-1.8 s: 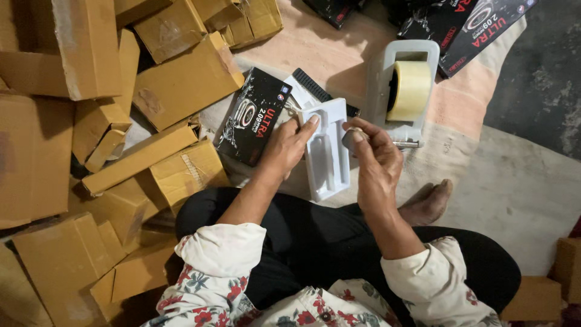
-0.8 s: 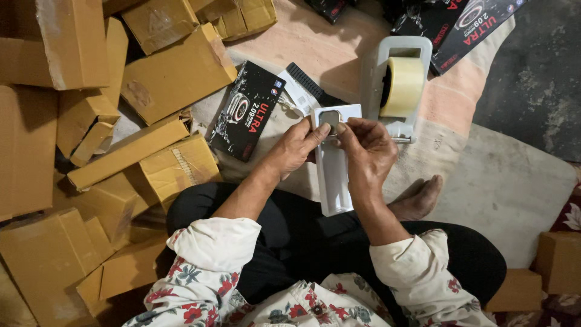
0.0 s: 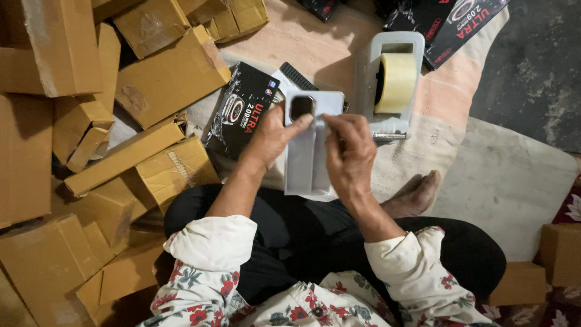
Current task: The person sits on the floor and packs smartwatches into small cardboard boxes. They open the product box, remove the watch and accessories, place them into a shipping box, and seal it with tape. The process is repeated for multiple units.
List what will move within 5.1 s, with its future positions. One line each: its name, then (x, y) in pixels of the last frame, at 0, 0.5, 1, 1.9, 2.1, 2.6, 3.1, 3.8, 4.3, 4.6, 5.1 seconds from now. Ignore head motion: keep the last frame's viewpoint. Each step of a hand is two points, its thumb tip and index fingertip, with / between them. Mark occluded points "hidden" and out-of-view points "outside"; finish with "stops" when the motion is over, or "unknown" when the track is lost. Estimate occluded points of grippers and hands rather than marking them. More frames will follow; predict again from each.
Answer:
white plastic box tray: (312, 144) (265, 103) (264, 110) (305, 128) (311, 134) (291, 117) (275, 109) (293, 121) (299, 124) (298, 125) (222, 93)
smartwatch body: (301, 108) (229, 71) (234, 73) (292, 88) (301, 92) (275, 75) (251, 69) (277, 79) (284, 84) (283, 86) (176, 59)
long black watch strap: (296, 77) (296, 77) (307, 80) (342, 144) (323, 150) (305, 134) (292, 122) (307, 138) (308, 156) (308, 153) (247, 96)
black watch strap with buckle: (328, 101) (328, 101) (328, 101) (328, 101) (328, 101) (328, 101) (317, 102) (308, 145) (299, 143) (296, 140) (235, 93)
left hand: (311, 118)/(311, 106) (233, 76)/(231, 71) (241, 81)/(240, 73) (293, 96)/(299, 90) (299, 101)/(305, 92) (274, 88)/(278, 87) (251, 77)/(257, 70) (277, 89)/(282, 86) (287, 94)/(288, 94) (284, 94)/(291, 90) (176, 70)/(181, 60)
right hand: (336, 130)/(330, 115) (331, 118)/(329, 108) (322, 96)/(332, 89) (365, 115)/(366, 102) (333, 121)/(338, 108) (349, 110)/(351, 90) (330, 105)/(337, 94) (337, 135)/(334, 133) (323, 135)/(328, 130) (317, 132)/(327, 126) (333, 117)/(333, 115)

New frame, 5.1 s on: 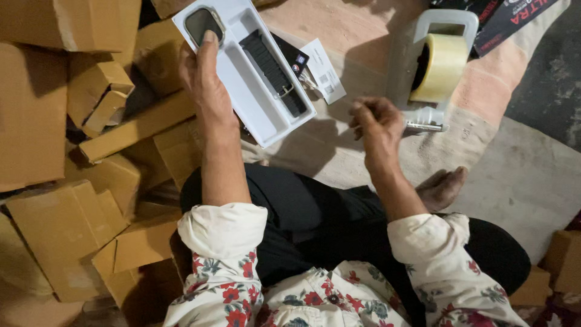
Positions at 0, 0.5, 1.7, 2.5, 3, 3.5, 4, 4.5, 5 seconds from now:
white plastic box tray: (247, 69) (257, 69) (330, 113) (320, 98) (262, 73) (272, 74) (286, 75) (281, 69) (285, 71)
smartwatch body: (203, 26) (214, 31) (321, 68) (305, 52) (223, 30) (237, 30) (257, 33) stops
long black watch strap: (274, 74) (283, 78) (342, 132) (335, 117) (286, 80) (295, 83) (308, 87) stops
black watch strap with buckle: (270, 68) (277, 69) (343, 120) (334, 109) (283, 74) (289, 76) (303, 79) stops
white charging cable: (309, 84) (316, 87) (357, 138) (308, 120) (267, 96) (274, 95) (287, 99) stops
white paper leaflet: (323, 71) (323, 71) (323, 71) (323, 71) (323, 71) (316, 79) (326, 100) (327, 94) (326, 106)
left hand: (203, 38)/(207, 29) (221, 45)/(217, 36) (322, 78)/(322, 78) (304, 66)/(305, 65) (227, 42)/(228, 37) (241, 42)/(247, 41) (261, 45)/(265, 42) (252, 42)/(244, 40) (257, 44)/(240, 46)
right hand: (359, 105)/(358, 102) (329, 98)/(333, 93) (385, 127)/(387, 110) (397, 98)/(395, 94) (339, 91)/(349, 79) (340, 96)/(352, 87) (333, 132)/(347, 118) (335, 125)/(348, 117) (331, 89)/(330, 75)

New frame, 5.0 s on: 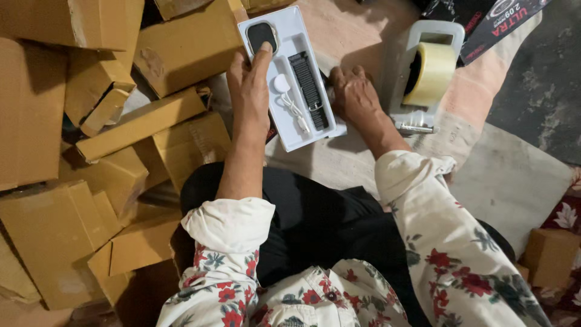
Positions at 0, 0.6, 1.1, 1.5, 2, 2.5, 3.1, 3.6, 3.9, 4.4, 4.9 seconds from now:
white plastic box tray: (290, 79) (326, 96) (329, 98) (329, 104) (340, 114) (391, 103) (387, 110) (363, 114) (366, 120) hidden hidden
smartwatch body: (261, 38) (310, 57) (309, 62) (313, 64) (328, 72) (390, 55) (410, 70) (380, 74) (378, 77) hidden hidden
long black watch strap: (309, 92) (342, 111) hidden hidden hidden hidden hidden hidden hidden hidden hidden
black watch strap with buckle: (306, 84) (341, 104) (345, 101) (351, 104) (358, 112) (412, 104) (406, 119) (382, 121) (376, 122) hidden hidden
white charging cable: (290, 102) (324, 116) (322, 117) (321, 118) (345, 122) (369, 126) (363, 120) (344, 126) hidden hidden hidden
white paper leaflet: (334, 114) (381, 92) (327, 118) (338, 114) (343, 128) (391, 121) (387, 123) (364, 128) (357, 128) hidden hidden
black ULTRA smartwatch box lid: (271, 130) (271, 130) (271, 130) (271, 130) (271, 130) (295, 94) (308, 79) (346, 89) (357, 101) (364, 111) (370, 110)
left hand: (265, 52)/(246, 53) (313, 68)/(311, 69) (312, 70)/(314, 68) (318, 72)/(320, 69) (341, 98)/(331, 75) (313, 84)/(279, 58) (316, 81)/(310, 76) (348, 88)/(359, 94) (364, 108)/(352, 81) (377, 125)/(355, 77) (354, 148)/(375, 80)
right hand: (332, 97)/(331, 84) (387, 117)/(387, 113) (349, 132)/(352, 131) (358, 132)/(359, 135) (350, 133)/(364, 108) (403, 114)/(395, 111) (393, 122)/(391, 111) (367, 127)/(364, 117) (359, 126)/(357, 121) (380, 130)/(352, 111) (388, 118)/(385, 105)

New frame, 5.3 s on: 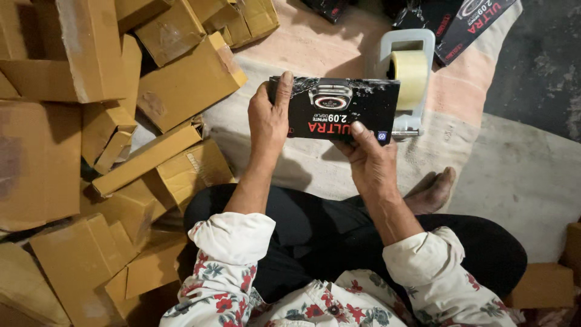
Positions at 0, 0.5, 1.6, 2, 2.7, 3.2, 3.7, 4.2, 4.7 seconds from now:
black ULTRA smartwatch box lid: (333, 110) (328, 130) (326, 130) (346, 113) (421, 109) (487, 93) (455, 111) (334, 145) (308, 101)
small brown cardboard shipping box: (58, 47) (58, 47) (58, 47) (58, 47) (77, 59) (338, 108) (322, 103) (319, 97) (318, 96)
left hand: (287, 74)/(287, 93) (320, 96)/(308, 110) (329, 104)/(309, 117) (262, 90)/(252, 92) (101, 53)/(95, 52) (338, 132)/(331, 104) (327, 142)/(336, 109) (322, 142)/(322, 138) (316, 153)/(319, 152)
right hand: (357, 128)/(358, 114) (354, 118)/(370, 102) (340, 132)/(338, 135) (369, 128)/(368, 121) (424, 111)/(419, 100) (494, 109)/(480, 104) (490, 95)/(447, 104) (353, 123)/(341, 131) (328, 81)/(326, 84)

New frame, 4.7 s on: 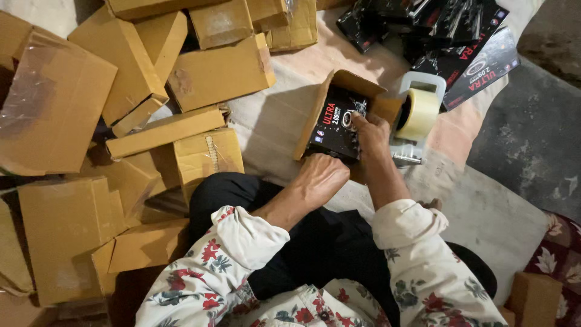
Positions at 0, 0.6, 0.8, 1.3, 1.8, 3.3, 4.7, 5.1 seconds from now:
black ULTRA smartwatch box lid: (339, 124) (353, 117) (354, 118) (393, 118) (393, 118) (393, 118) hidden hidden
small brown cardboard shipping box: (345, 123) (358, 118) (359, 116) (368, 109) (367, 102) (359, 118) (355, 122) (352, 123)
strip of clear tape: hidden hidden hidden hidden hidden hidden (433, 151) (417, 170)
left hand: (331, 173)/(333, 173) (339, 178)/(334, 172) (329, 170)/(329, 168) (338, 147)/(348, 120) (358, 123)/(412, 57) (377, 133)/(378, 98) (399, 169)/(365, 108) (396, 169)/(364, 112)
right hand: (354, 112)/(350, 114) (351, 134)/(360, 117) (343, 144)/(349, 135) (357, 169)/(368, 146) (364, 157)/(392, 137) (362, 166)/(389, 140) (439, 142)/(439, 151) (421, 179)/(407, 185)

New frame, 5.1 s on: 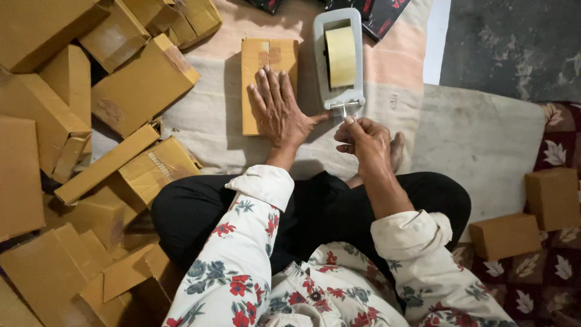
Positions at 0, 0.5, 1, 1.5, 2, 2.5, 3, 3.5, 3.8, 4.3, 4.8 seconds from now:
small brown cardboard shipping box: (270, 87) (270, 88) (271, 88) (269, 87) (263, 79) (274, 83) (280, 81) (268, 109) (264, 114) (271, 117) (276, 116)
strip of clear tape: (347, 110) (343, 113) (345, 142) (271, 77) (273, 59) (279, 81) (277, 85) (269, 113) (271, 115) (274, 119) hidden
left hand: (332, 117)/(278, 72) (334, 115)/(280, 73) (335, 112)/(281, 66) (294, 89)/(279, 70) (302, 107)/(275, 78) (284, 62)/(288, 43) (292, 77)/(286, 25) (268, 98)/(227, 94) (272, 81)/(222, 62) (275, 86)/(224, 65) (245, 81)/(233, 83)
right hand: (352, 118)/(344, 129) (353, 123)/(346, 135) (340, 141)/(343, 148) (282, 75)/(278, 88) (277, 67)/(279, 74) (282, 68)/(282, 79) (279, 84)/(276, 97) (275, 106)/(290, 115) (267, 113)/(284, 122) (287, 127)/(308, 139) (237, 133)/(251, 87)

